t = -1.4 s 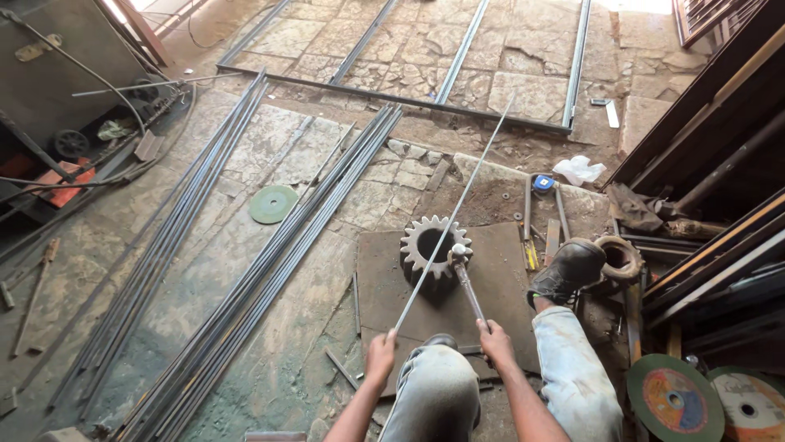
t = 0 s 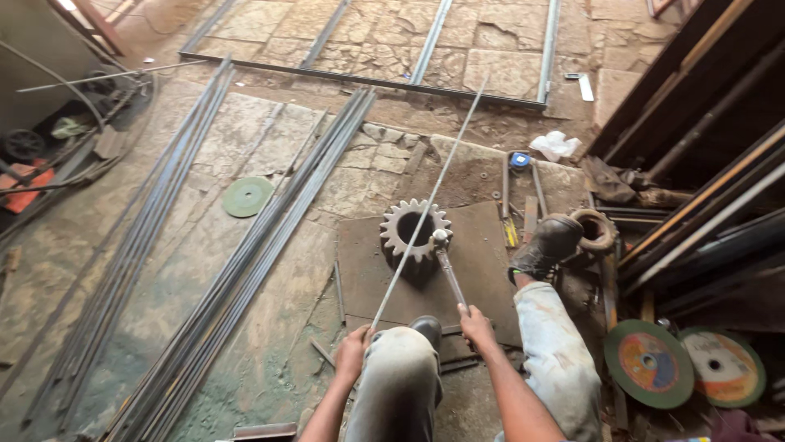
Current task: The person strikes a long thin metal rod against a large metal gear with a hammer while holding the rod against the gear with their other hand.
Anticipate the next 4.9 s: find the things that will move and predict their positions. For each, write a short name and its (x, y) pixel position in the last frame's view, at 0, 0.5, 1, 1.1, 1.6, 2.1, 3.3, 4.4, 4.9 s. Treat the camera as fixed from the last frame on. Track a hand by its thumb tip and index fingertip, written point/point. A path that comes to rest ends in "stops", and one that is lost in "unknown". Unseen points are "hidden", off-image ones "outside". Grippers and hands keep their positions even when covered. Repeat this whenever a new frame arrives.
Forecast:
long thin metal rod: (429, 204) (428, 201) (428, 211) (428, 211) (440, 188) (449, 168) (484, 153) (421, 274) (427, 249)
metal hammer: (451, 276) (451, 271) (461, 288) (466, 303) (489, 291) (487, 282) (489, 284) (472, 239) (474, 304)
left hand: (372, 331)/(369, 329) (371, 328)/(368, 319) (430, 251)/(388, 214) (435, 245)/(379, 218) (392, 303)/(382, 283) (413, 277)/(415, 291) (471, 194)/(495, 206) outside (347, 421)/(340, 419)
right hand: (461, 304)/(463, 318) (461, 302)/(464, 317) (467, 311)/(464, 326) (465, 317)/(468, 328) (490, 306)/(491, 296) (482, 284)/(491, 285) (481, 293)/(489, 288) (474, 272)/(482, 262) (470, 325)/(475, 326)

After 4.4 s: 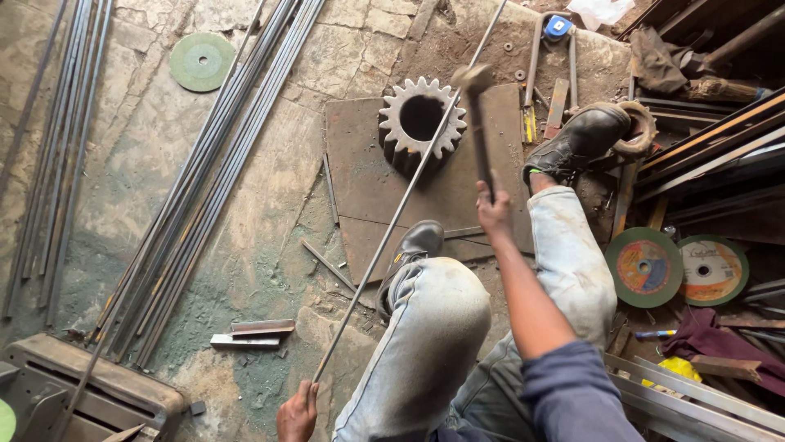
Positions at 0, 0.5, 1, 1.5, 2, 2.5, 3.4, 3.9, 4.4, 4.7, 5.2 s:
long thin metal rod: (415, 179) (423, 151) (424, 124) (435, 115) (435, 115) (435, 115) (445, 83) (550, 10) (564, 26) (552, 25) (515, 23)
metal hammer: (481, 141) (472, 212) (462, 232) (473, 232) (485, 220) (485, 212) (483, 214) (485, 216) (487, 221) stops
left hand: (318, 381)/(312, 383) (343, 333)/(335, 330) (365, 220)/(355, 207) (401, 182)/outside (55, 375)/(59, 181) (352, 236)/(336, 220) (369, 206)/(376, 220) (509, 108)/(525, 119) (524, 144)/(550, 146) (501, 143)/(527, 136) (452, 128)/(476, 121)
right hand: (480, 182)/(490, 169) (467, 235)/(472, 234) (445, 261)/(457, 261) (448, 259)/(461, 255) (499, 196)/(510, 192) (502, 165)/(505, 165) (499, 171)/(500, 177) (503, 172)/(499, 179) (514, 182)/(509, 183) (520, 186)/(512, 190) (511, 193)/(503, 199)

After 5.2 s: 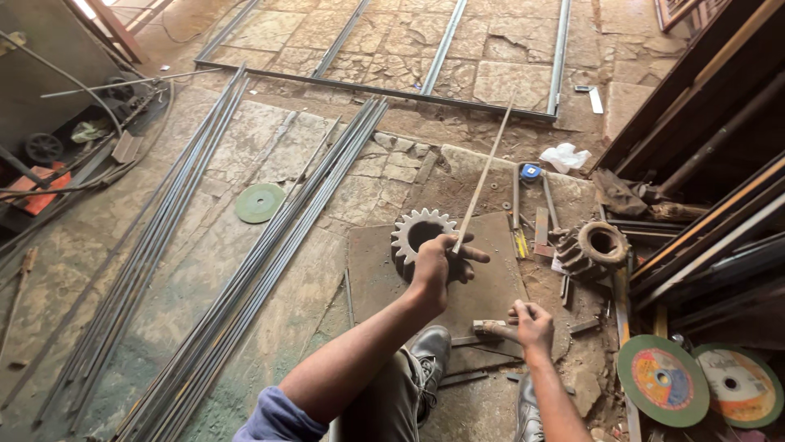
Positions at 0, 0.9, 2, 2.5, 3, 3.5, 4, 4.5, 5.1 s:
long thin metal rod: (485, 176) (510, 178) (561, 177) (550, 169) (522, 157) (463, 203) (477, 199) (478, 205) (471, 203)
metal hammer: (503, 330) (500, 334) (520, 362) (524, 357) (514, 348) (508, 346) (512, 375) (504, 275) (502, 316)
left hand: (452, 240)/(471, 236) (500, 261)/(506, 242) (568, 223)/(599, 205) (560, 218)/(593, 199) (512, 210)/(549, 208) (403, 322)/(402, 331) (418, 323)/(416, 328) (431, 311)/(430, 318) (432, 310)/(430, 317)
right hand: (517, 302)/(512, 308) (511, 313)/(506, 317) (528, 325)/(527, 321) (532, 328)/(528, 334) (526, 325)/(521, 328) (521, 329)/(517, 333) (506, 384)/(505, 388) (495, 320)/(504, 305) (507, 351)/(516, 345)

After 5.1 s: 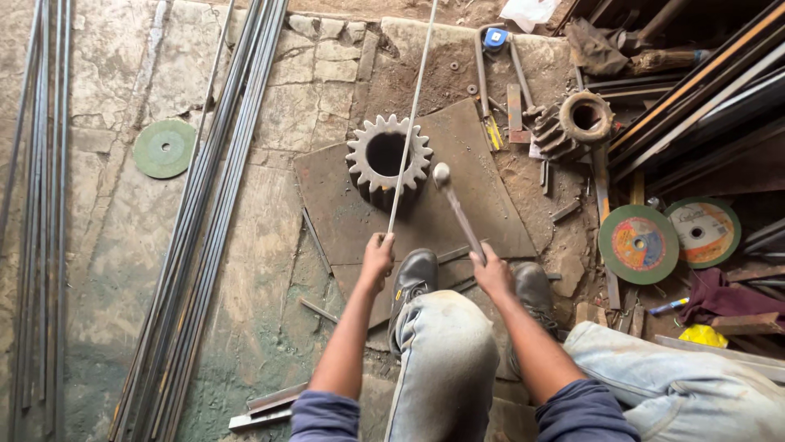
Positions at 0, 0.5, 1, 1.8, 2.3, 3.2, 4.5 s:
long thin metal rod: (413, 110) (484, 72) (510, 44) (469, 52) (412, 155) (409, 185) (404, 175)
metal hammer: (462, 221) (483, 255) (481, 249) (480, 246) (472, 233) (465, 229) (462, 237)
left hand: (392, 234)/(391, 241) (491, 131)/(511, 145) (513, 69)/(542, 91) (468, 114)/(495, 138) (387, 284)/(389, 291) (384, 318)/(389, 328) (412, 221)/(413, 238)
right hand: (472, 254)/(479, 245) (483, 273)/(490, 270) (485, 274)/(490, 270) (485, 278)/(485, 280) (480, 269)/(478, 280) (481, 257)/(486, 253) (477, 271)/(468, 276)

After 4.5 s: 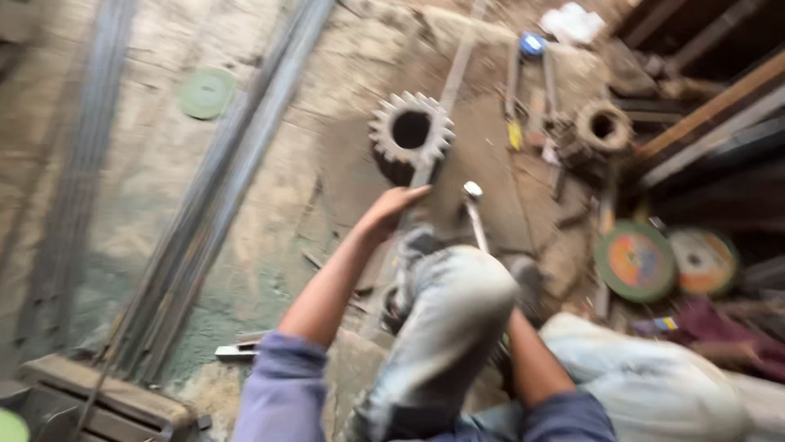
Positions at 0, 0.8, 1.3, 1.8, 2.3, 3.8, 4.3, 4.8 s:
long thin metal rod: (432, 147) (492, 120) (475, 119) (316, 232) (397, 243) (428, 169) (447, 104) (523, 74)
metal hammer: (476, 223) (494, 236) (493, 238) (484, 241) (480, 246) (482, 196) (495, 225) (494, 234)
left hand: (431, 193)/(428, 210) (435, 223)/(426, 218) (401, 246)/(395, 249) (367, 178)/(366, 182) (430, 168)/(424, 169) (354, 305)/(346, 299) (389, 223)/(387, 211) (508, 122)/(520, 140)
right hand: (484, 259)/(475, 262) (497, 270)/(502, 274) (489, 272)/(495, 277) (482, 275)/(489, 275) (463, 274)/(461, 274) (490, 226)/(491, 235) (498, 249)/(501, 256) (496, 251)/(498, 256)

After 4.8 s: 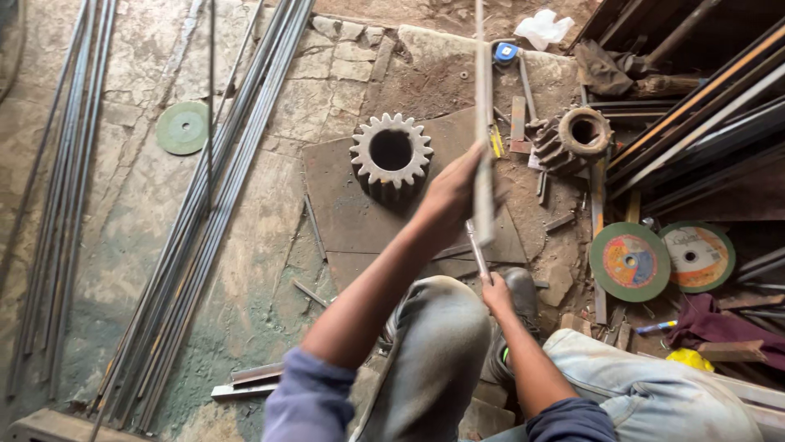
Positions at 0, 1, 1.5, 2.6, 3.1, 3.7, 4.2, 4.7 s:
long thin metal rod: (482, 104) (429, 117) (410, 167) (395, 151) (351, 210) (285, 251) (199, 279) (188, 263)
metal hammer: (477, 252) (474, 243) (479, 201) (453, 242) (460, 253) (461, 262) stops
left hand: (473, 153)/(488, 169) (423, 174)/(419, 187) (351, 319)/(353, 335) (343, 315)/(337, 328) (316, 389)/(312, 413) outside outside (219, 324)/(200, 314)
right hand: (481, 269)/(484, 273) (477, 269)/(479, 274) (487, 240)/(479, 250) (461, 273)/(467, 267) (464, 274)/(466, 284) (458, 281)/(464, 296) stops

